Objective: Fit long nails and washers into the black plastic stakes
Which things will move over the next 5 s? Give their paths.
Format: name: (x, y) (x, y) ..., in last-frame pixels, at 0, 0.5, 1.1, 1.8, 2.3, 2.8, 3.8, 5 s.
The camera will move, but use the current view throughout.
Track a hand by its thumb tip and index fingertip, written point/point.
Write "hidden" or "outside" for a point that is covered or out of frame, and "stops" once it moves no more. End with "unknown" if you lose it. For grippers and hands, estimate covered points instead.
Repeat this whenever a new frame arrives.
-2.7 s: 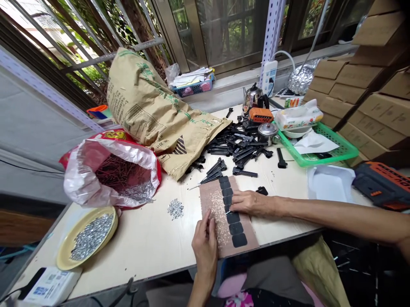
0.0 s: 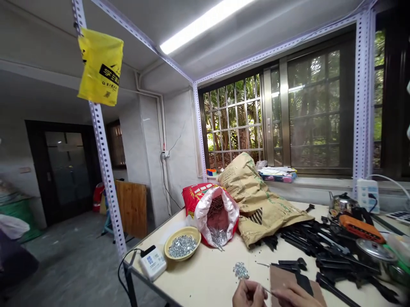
black plastic stake with nail: (295, 279) outside outside outside outside outside outside outside
small silver washer: hidden (271, 295) (268, 291) (296, 301) hidden hidden hidden hidden

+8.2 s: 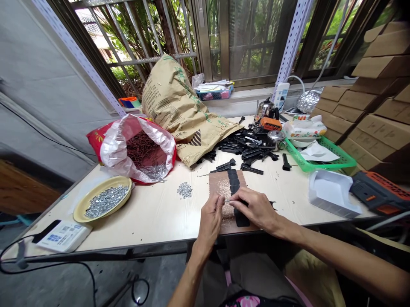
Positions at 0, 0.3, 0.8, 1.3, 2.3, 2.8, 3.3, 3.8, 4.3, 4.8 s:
black plastic stake with nail: (252, 204) (255, 199) (254, 197) (254, 197) (254, 199) (253, 201) (253, 202) (252, 205) (256, 180) (254, 169)
small silver washer: (225, 201) (225, 201) (224, 202) (224, 202) (225, 200) (225, 201) (226, 202) (226, 203) (235, 180) (234, 172)
left hand: (224, 197)/(224, 208) (223, 196)/(221, 208) (222, 197)/(224, 205) (223, 198)/(223, 206) (224, 199)/(225, 206) (224, 199)/(225, 207) (224, 200)/(225, 208) (225, 200)/(226, 209) (219, 198)/(223, 196) (217, 199)/(219, 197)
right hand: (232, 202)/(231, 203) (234, 202)/(232, 203) (233, 200)/(230, 199) (234, 199)/(231, 199) (232, 200)/(231, 200) (230, 201)/(232, 202) (232, 203)/(231, 203) (232, 204)/(229, 204) (239, 178)/(238, 179) (239, 185)/(239, 189)

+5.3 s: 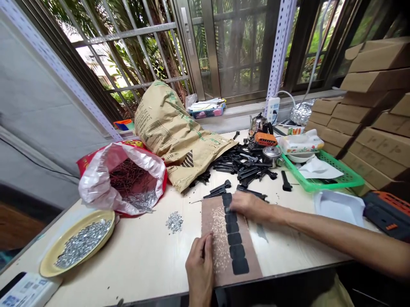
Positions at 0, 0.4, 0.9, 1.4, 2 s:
black plastic stake with nail: (251, 203) (251, 206) (254, 240) hidden hidden
small silver washer: (227, 207) (227, 210) (230, 260) hidden hidden
left hand: (211, 240)/(214, 235) (210, 241)/(213, 237) (209, 242)/(212, 238) (207, 245)/(213, 239) (167, 242)/(174, 236)

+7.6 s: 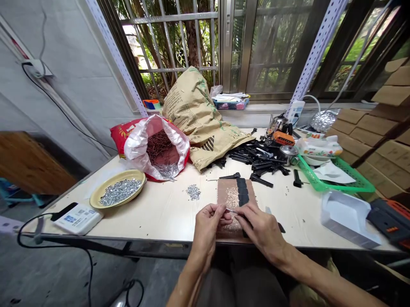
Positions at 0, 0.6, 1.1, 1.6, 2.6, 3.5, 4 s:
black plastic stake with nail: (256, 218) (261, 222) hidden hidden (264, 178) (264, 192) (267, 194)
small silver washer: (227, 209) (231, 211) hidden hidden (245, 178) (244, 195) (245, 198)
left hand: (227, 206)/(227, 212) (230, 206)/(229, 211) (236, 208)/(234, 213) (234, 211)/(232, 220) (232, 206)/(231, 201) stops

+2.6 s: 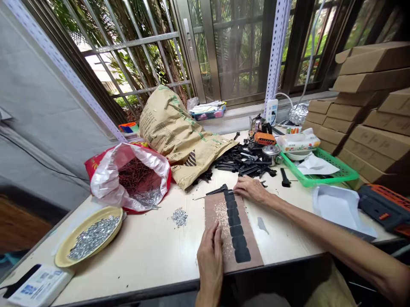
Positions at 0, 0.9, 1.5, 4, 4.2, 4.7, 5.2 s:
black plastic stake with nail: (251, 188) (253, 205) (256, 207) hidden hidden hidden hidden
black plastic stake with nail: (217, 190) (217, 190) (217, 190) (204, 219) (209, 229) (225, 231) (245, 238)
small silver washer: (231, 192) (233, 213) (234, 216) hidden hidden hidden hidden
small silver washer: hidden hidden hidden hidden (167, 240) (175, 247) (208, 238)
left hand: (219, 232)/(219, 224) (219, 228)/(216, 223) (219, 230)/(217, 224) (157, 242)/(164, 244) (164, 240)/(168, 243) (171, 244)/(176, 244) (206, 233)/(208, 236)
right hand: (235, 191)/(235, 192) (238, 210)/(239, 215) (241, 215)/(242, 220) (189, 239)/(181, 232) (180, 243)/(172, 241) (192, 241)/(190, 243) (221, 237)/(221, 241)

